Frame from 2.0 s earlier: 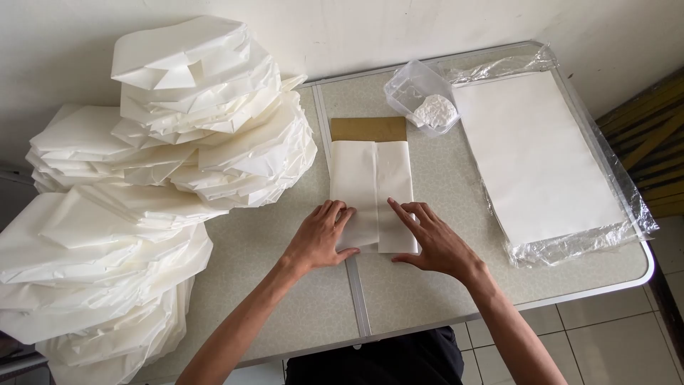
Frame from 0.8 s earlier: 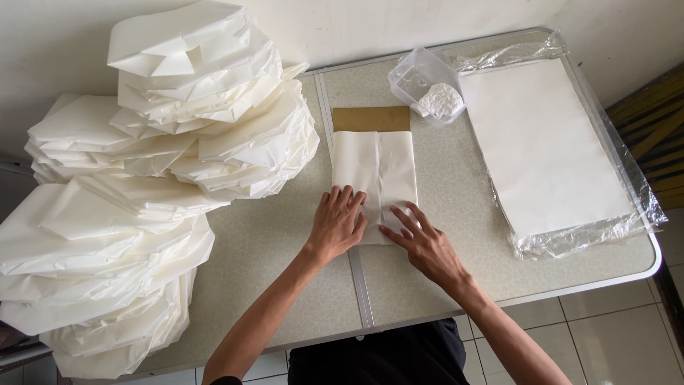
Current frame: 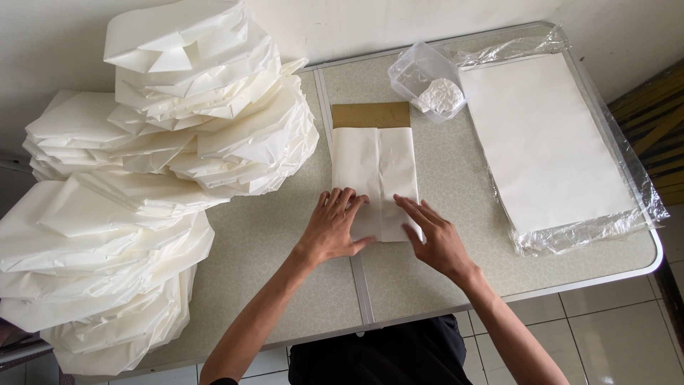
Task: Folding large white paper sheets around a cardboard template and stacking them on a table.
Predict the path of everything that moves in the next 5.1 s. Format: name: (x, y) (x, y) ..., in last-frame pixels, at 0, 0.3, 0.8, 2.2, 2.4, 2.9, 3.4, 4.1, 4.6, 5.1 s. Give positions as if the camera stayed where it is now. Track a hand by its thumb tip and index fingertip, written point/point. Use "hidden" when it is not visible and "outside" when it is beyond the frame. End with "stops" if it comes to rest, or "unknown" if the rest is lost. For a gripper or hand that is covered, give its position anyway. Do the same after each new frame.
yellow-brown cardboard template: (371, 115) (371, 115) (371, 115) (362, 127) (363, 126) (364, 126) (366, 129) (370, 127) stops
left hand: (373, 240)/(365, 203) (365, 240)/(363, 202) (380, 238)/(372, 206) (392, 218)/(378, 204) (390, 212)/(383, 200) (383, 211)/(389, 207) (386, 221)/(379, 190) (387, 201)/(388, 190) (393, 202)/(387, 166) (345, 222)/(367, 173)
right hand: (406, 225)/(391, 199) (392, 242)/(388, 195) (400, 237)/(380, 193) (389, 213)/(377, 159) (392, 215)/(377, 161) (402, 225)/(388, 168) (397, 216)/(385, 164) (393, 210)/(392, 155) (412, 218)/(408, 170) (414, 209)/(409, 169)

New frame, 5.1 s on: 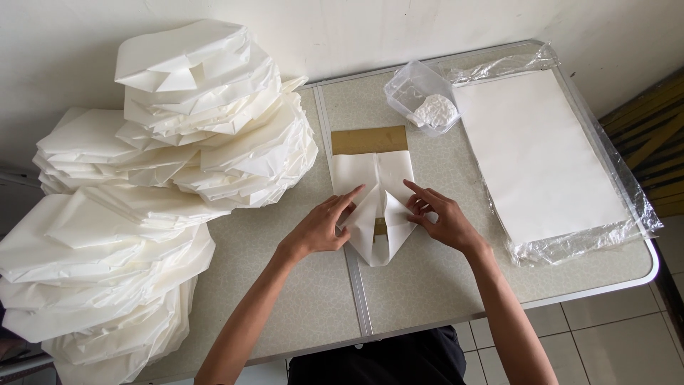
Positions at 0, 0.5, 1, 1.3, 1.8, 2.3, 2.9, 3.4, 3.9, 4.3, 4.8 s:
left hand: (344, 233)/(364, 187) (347, 232)/(355, 178) (344, 211)/(358, 181) (345, 204)/(361, 179) (342, 198)/(362, 176) (355, 216)/(360, 193) (361, 211)/(362, 198) (371, 209)/(370, 158) (380, 186)/(367, 150) (383, 183)/(363, 145) (384, 182)/(362, 145)
right hand: (411, 221)/(406, 182) (410, 221)/(408, 182) (386, 226)/(369, 236) (369, 236)/(354, 232) (387, 227)/(361, 225) (399, 212)/(406, 178) (411, 210)/(406, 182) (393, 196)/(399, 171) (383, 182)/(398, 157) (402, 203)/(413, 170) (391, 243)/(403, 202)

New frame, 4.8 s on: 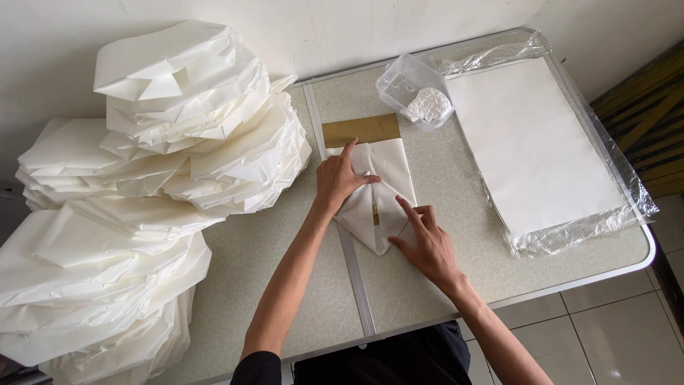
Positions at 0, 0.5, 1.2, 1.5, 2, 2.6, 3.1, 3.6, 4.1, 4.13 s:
left hand: (380, 178)/(356, 141) (382, 180)/(358, 142) (378, 179)/(356, 141) (382, 180)/(356, 141) (382, 181)/(358, 141) (368, 193)/(355, 155) (360, 210)/(354, 197) (353, 203)/(355, 188) (348, 199)/(349, 192) (348, 199)/(350, 192)
right hand: (390, 240)/(400, 198) (358, 224)/(375, 164) (365, 250)/(375, 183) (360, 238)/(379, 175) (347, 209)/(377, 151) (366, 182)/(385, 147) (391, 202)/(390, 181) (385, 207)/(383, 183) (380, 204)/(377, 178) (381, 204)/(377, 178)

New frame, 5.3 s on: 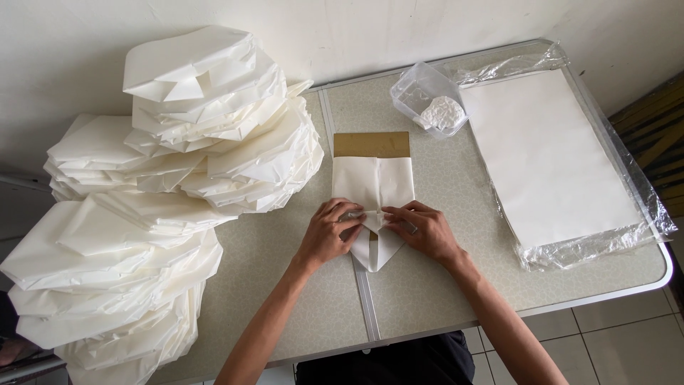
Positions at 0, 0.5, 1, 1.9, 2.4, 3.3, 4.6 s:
left hand: (362, 225)/(363, 223) (370, 247)/(370, 230) (385, 258)/(383, 254) (382, 233)/(377, 222) (372, 243)/(369, 242) (373, 228)/(367, 218) (377, 227)/(375, 219)
right hand: (389, 224)/(383, 209) (383, 221)/(373, 213) (384, 211)/(375, 204) (388, 250)/(393, 225) (391, 242)/(396, 238) (390, 227)/(383, 220) (385, 224)/(383, 198)

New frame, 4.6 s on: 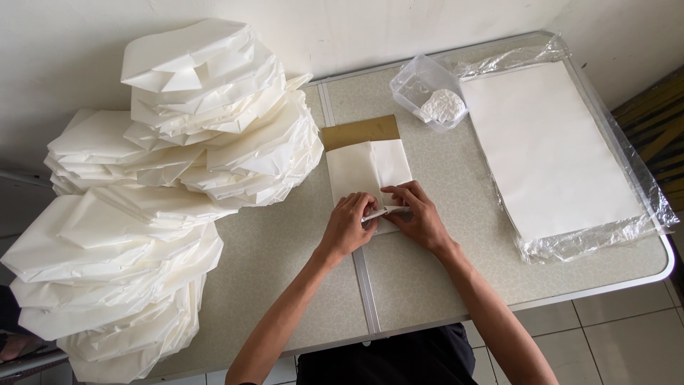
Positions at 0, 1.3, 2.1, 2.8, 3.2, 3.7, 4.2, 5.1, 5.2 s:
white folded paper bag: (371, 181) (372, 181) (368, 180) (403, 166) (402, 172) (394, 190) (382, 178) (392, 176) (393, 176)
yellow-brown cardboard template: (360, 133) (359, 130) (351, 127) (355, 124) (339, 162) (331, 201) (322, 206) (340, 202) (343, 203)
left hand: (377, 219)/(375, 211) (370, 224)/(373, 218) (375, 222)/(361, 187) (365, 203)/(325, 167) (344, 194)/(335, 195) (342, 198)/(308, 176) (333, 203)/(325, 194) (348, 203)/(344, 206) (352, 206)/(347, 209)
right hand: (384, 215)/(383, 190) (384, 223)/(380, 202) (389, 214)/(406, 171) (452, 172)/(480, 147) (459, 145)/(462, 129) (448, 142)/(437, 130) (425, 152)/(418, 142) (429, 149)/(426, 162) (428, 149)/(425, 162)

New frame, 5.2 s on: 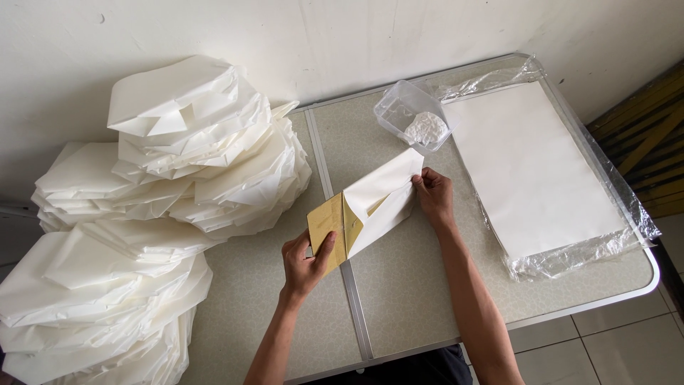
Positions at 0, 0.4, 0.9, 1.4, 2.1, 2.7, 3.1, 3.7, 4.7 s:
white folded paper bag: (381, 199) (384, 199) (388, 197) (393, 188) (394, 188) (410, 146) (425, 129) (414, 134) (119, 92)
yellow-brown cardboard template: (331, 230) (337, 228) (347, 226) (345, 215) (323, 221) (286, 242) (354, 233) (372, 231) (371, 243)
left hand: (340, 232)/(335, 235) (342, 232)/(340, 229) (348, 229)/(349, 232) (349, 220)/(349, 223) (311, 223)/(308, 246) (233, 238)/(210, 269) (335, 201)/(319, 172) (372, 225)/(367, 225) (370, 219)/(372, 217)
right hand: (414, 170)/(412, 182) (414, 169)/(412, 180) (415, 166)/(412, 176) (428, 158)/(417, 169) (439, 163)/(433, 172) (464, 162)/(452, 165) (469, 168)/(462, 165) (457, 170)/(456, 166) (146, 89)/(132, 76)

